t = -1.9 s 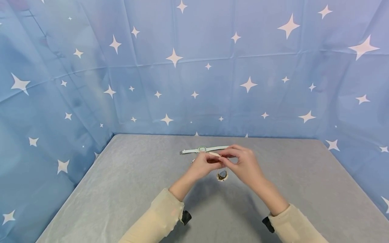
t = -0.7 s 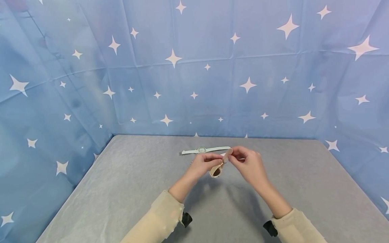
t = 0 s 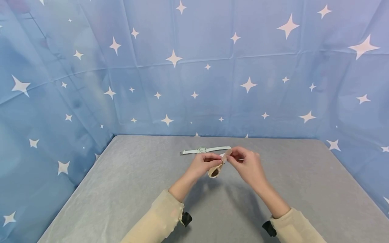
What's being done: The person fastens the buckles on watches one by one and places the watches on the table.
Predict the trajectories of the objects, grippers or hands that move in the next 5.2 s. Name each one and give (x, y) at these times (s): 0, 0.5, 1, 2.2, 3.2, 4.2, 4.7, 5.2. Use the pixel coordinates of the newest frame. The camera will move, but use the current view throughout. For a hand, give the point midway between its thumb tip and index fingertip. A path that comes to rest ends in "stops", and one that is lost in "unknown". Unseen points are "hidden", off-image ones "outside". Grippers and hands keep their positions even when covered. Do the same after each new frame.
right hand: (232, 156) (229, 159) (230, 161) (233, 155) (233, 158) (230, 164) (227, 166) (230, 163)

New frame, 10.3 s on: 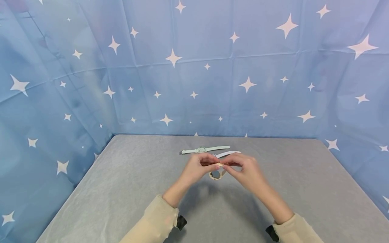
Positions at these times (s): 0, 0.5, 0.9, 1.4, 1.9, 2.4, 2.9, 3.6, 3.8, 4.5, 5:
beige wristwatch: (216, 172) (219, 172) (219, 170) (219, 168) (222, 162) (222, 161) (222, 159) (219, 158) (218, 158) (210, 153) (201, 151)
left hand: (225, 164) (224, 163) (222, 161) (221, 160) (222, 160) (222, 159) (221, 158) (219, 157) (217, 156) (210, 153) (201, 151)
right hand: (226, 166) (228, 164) (229, 166) (229, 165) (233, 158) (234, 157) (232, 156) (230, 155) (228, 154) (220, 150) (211, 149)

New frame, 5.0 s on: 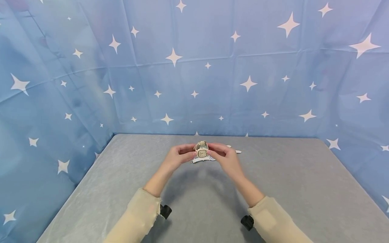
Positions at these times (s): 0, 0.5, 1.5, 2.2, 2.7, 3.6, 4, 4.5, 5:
beige wristwatch: (202, 151) (189, 150) (182, 161) (181, 164) stops
left hand: (202, 150) (190, 150) (183, 161) (181, 166) (179, 162) (187, 157) (191, 157) (196, 157) (199, 157)
right hand: (212, 148) (200, 149) (191, 161) (190, 164) (194, 163) (204, 156) (209, 154) (213, 153) (220, 151)

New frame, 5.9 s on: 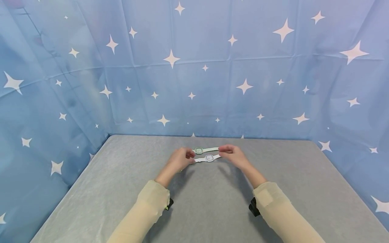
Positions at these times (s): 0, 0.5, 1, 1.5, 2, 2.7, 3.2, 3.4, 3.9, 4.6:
right hand: (224, 152) (226, 153) (227, 152) (226, 152) (226, 153) (227, 155) (227, 158) (228, 159) stops

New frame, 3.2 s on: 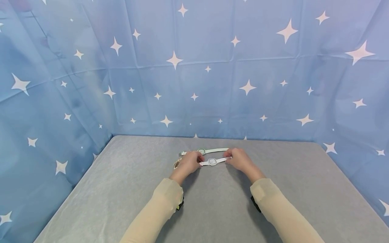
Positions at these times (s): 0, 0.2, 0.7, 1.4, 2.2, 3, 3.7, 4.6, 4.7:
right hand: (230, 159) (230, 160) (231, 161) (232, 161) (233, 161) (234, 162) (235, 164) stops

